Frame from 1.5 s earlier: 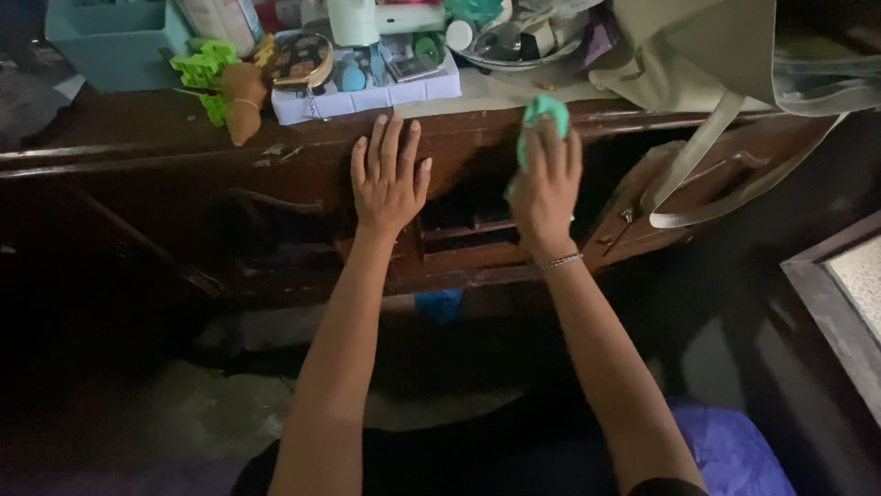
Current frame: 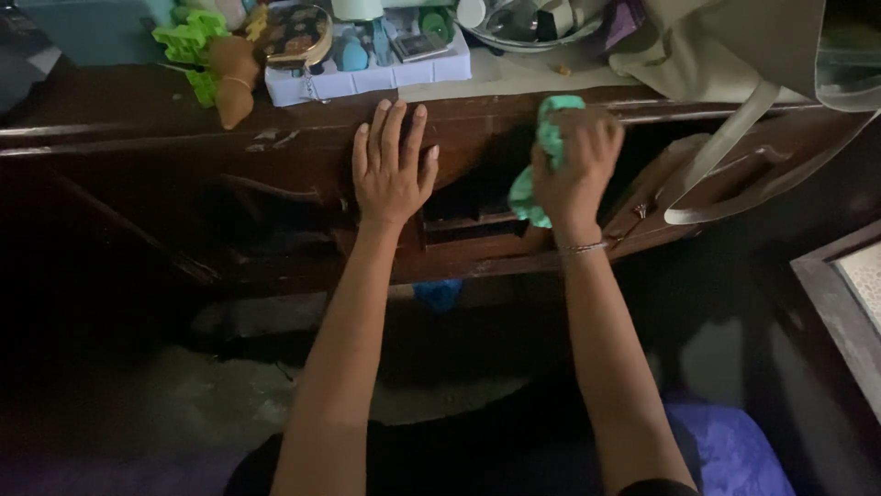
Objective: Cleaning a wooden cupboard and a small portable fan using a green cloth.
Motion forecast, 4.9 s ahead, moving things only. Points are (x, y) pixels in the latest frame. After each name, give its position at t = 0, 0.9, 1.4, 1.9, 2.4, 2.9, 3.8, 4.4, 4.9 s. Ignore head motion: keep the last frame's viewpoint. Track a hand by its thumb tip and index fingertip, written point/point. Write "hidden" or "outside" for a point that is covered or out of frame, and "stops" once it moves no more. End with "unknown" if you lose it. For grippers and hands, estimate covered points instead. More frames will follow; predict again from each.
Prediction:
green cloth: (545, 154) (497, 170) (461, 143) (552, 151) (474, 152) (554, 136) (528, 140) (570, 146) (531, 149)
wooden cupboard door with window panes: (471, 193) (459, 199) (451, 196) (462, 194) (456, 195) (464, 193) (474, 192) stops
right hand: (540, 147)/(555, 117) (497, 164)/(502, 138) (462, 140)/(463, 106) (554, 137)/(559, 112) (477, 155)/(471, 121) (560, 125)/(561, 98) (532, 150)/(537, 103) (576, 138)/(577, 110) (527, 154)/(536, 117)

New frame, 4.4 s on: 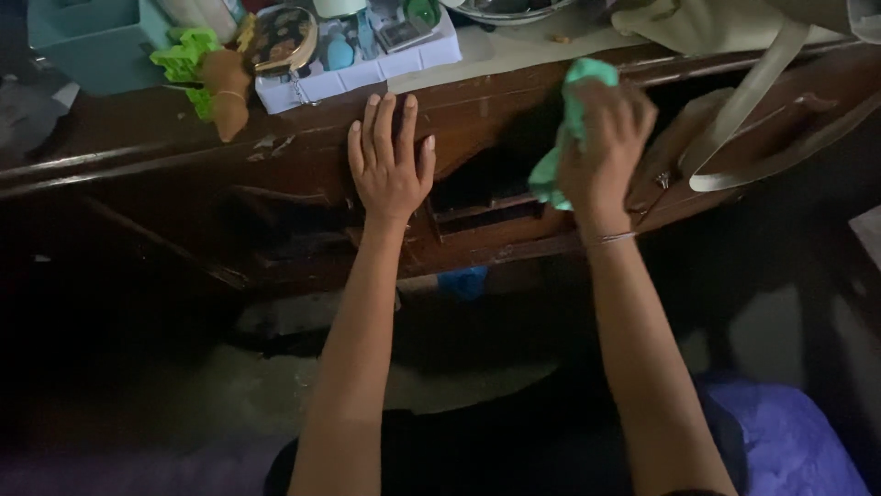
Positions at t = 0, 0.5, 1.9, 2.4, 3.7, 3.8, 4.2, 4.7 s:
green cloth: (570, 127) (527, 134) (595, 129) (474, 117) (492, 130) (530, 126) (561, 135) (461, 137)
left hand: (426, 136)/(411, 98) (429, 136)/(413, 100) (428, 137)/(411, 101) (428, 135)/(411, 100) (426, 137)/(408, 102) (425, 136)/(409, 100) (427, 138)/(410, 102) (407, 135)/(405, 100)
right hand: (577, 117)/(573, 87) (525, 139)/(529, 99) (601, 125)/(597, 89) (479, 145)/(483, 106) (500, 141)/(504, 107) (541, 131)/(549, 94) (581, 125)/(582, 88) (466, 144)/(458, 111)

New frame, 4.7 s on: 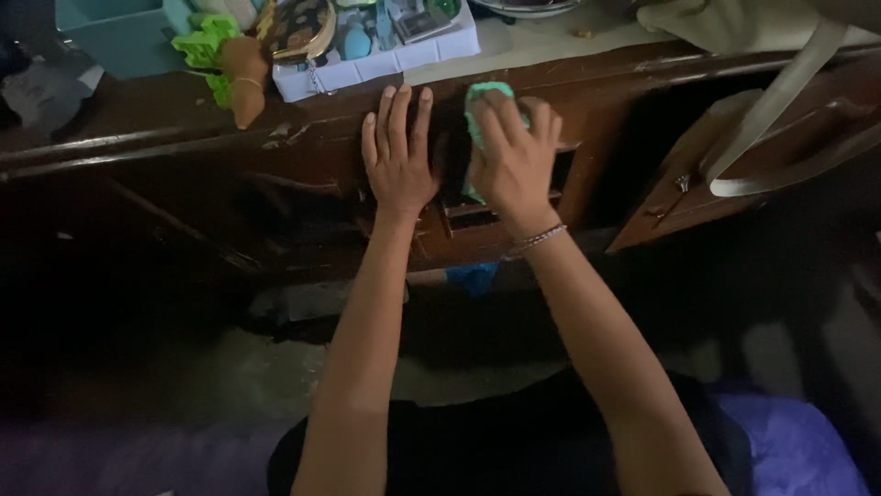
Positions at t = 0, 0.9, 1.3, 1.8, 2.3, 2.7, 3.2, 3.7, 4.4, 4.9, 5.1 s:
green cloth: (478, 127) (446, 127) (570, 131) (525, 130) (521, 134) (577, 127) (533, 116) (591, 126) (639, 121) (593, 122) (628, 141)
wooden cupboard door with window panes: (485, 176) (480, 178) (481, 175) (485, 176) (486, 175) (502, 169) (514, 176) (509, 163) (523, 171) (534, 178) (540, 179)
left hand: (424, 124)/(423, 89) (422, 120)/(420, 93) (442, 130)/(426, 92) (443, 129)/(427, 93) (442, 130)/(426, 93) (447, 127)/(431, 88) (449, 124)/(434, 88) (451, 126)/(436, 88) (457, 123)/(442, 84) (507, 116)/(493, 74) (534, 109)/(521, 69)
right hand: (483, 134)/(476, 100) (449, 141)/(440, 107) (579, 123)/(588, 88) (533, 125)/(537, 86) (526, 130)/(525, 99) (584, 106)/(601, 70) (531, 131)/(529, 91) (596, 115)/(612, 71) (647, 111)/(666, 67) (588, 121)/(598, 81) (636, 114)/(651, 78)

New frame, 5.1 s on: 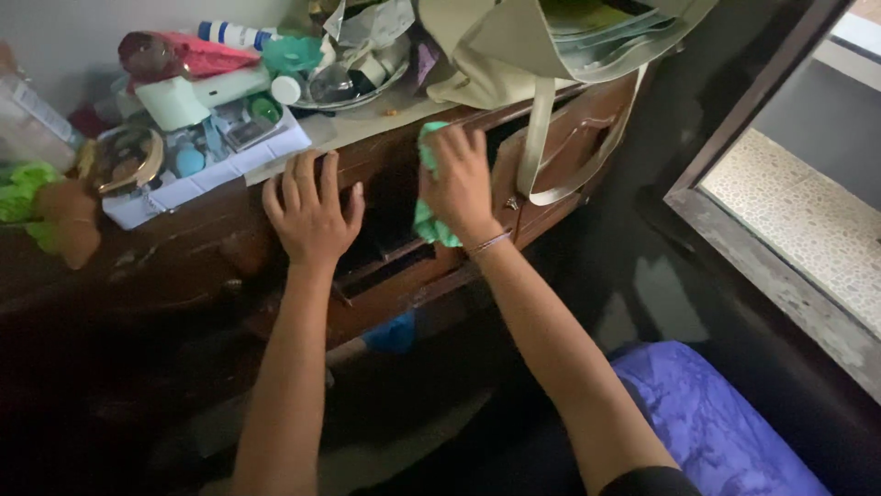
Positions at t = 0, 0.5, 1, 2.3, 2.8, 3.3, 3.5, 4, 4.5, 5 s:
green cloth: (431, 186) (417, 180) (472, 232) (514, 262) (510, 268) (527, 279) (581, 252) (525, 270) stops
wooden cupboard door with window panes: (369, 237) (365, 229) (402, 236) (365, 235) stops
left hand: (353, 182)/(328, 154) (351, 182)/(326, 153) (408, 170)/(374, 140) (498, 157)/(445, 113) stops
right hand: (429, 165)/(424, 138) (413, 174)/(410, 143) (478, 232)/(478, 202) (522, 243)/(529, 216) (519, 246)/(525, 220) (524, 243)/(526, 223) (553, 228)/(561, 199) (534, 239)/(530, 228) (521, 244)/(515, 229) (521, 240)/(518, 228)

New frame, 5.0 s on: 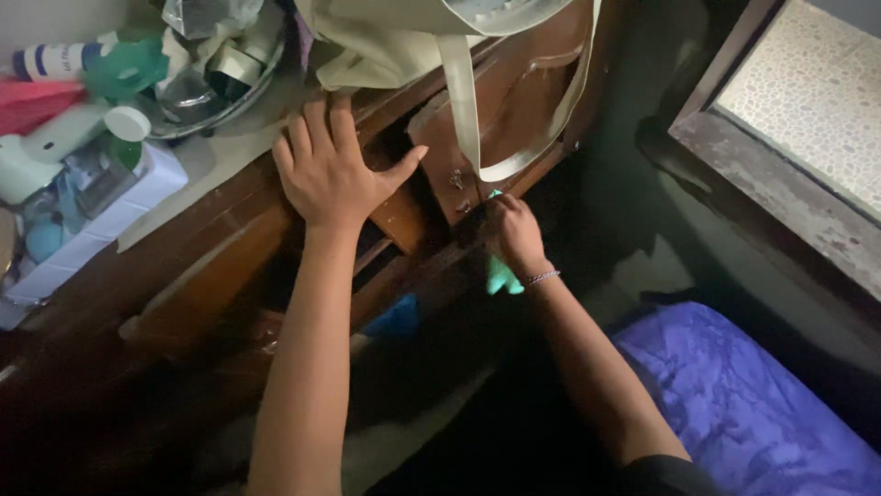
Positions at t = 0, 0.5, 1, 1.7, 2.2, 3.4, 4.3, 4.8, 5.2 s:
green cloth: (498, 256) (479, 246) (477, 236) (483, 254) (490, 251) (482, 251) (494, 222) (483, 217) (478, 243)
wooden cupboard door with window panes: (278, 265) (278, 265) (278, 265) (278, 265) (278, 265) (303, 276) stops
left hand: (421, 144)/(341, 100) (417, 144)/(339, 102) (419, 142)/(341, 104) (420, 145)/(341, 104) (418, 153)/(341, 102) (390, 293)/(364, 263) (390, 277)/(359, 260) stops

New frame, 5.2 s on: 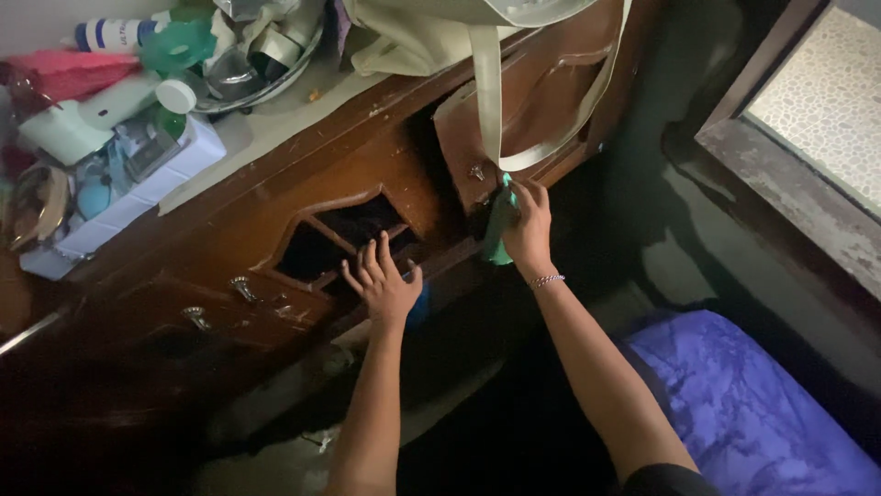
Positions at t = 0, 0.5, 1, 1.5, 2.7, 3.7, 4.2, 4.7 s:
green cloth: (498, 227) (494, 235) (535, 206) (554, 233) (532, 255) (537, 204) (512, 242) (503, 259)
right hand: (507, 207)/(511, 181) (511, 220)/(511, 185) (550, 185)/(552, 160) (569, 187)/(572, 176) (536, 217)/(529, 177) (546, 193)/(547, 165) (514, 202)/(513, 184) (496, 220)/(504, 194)

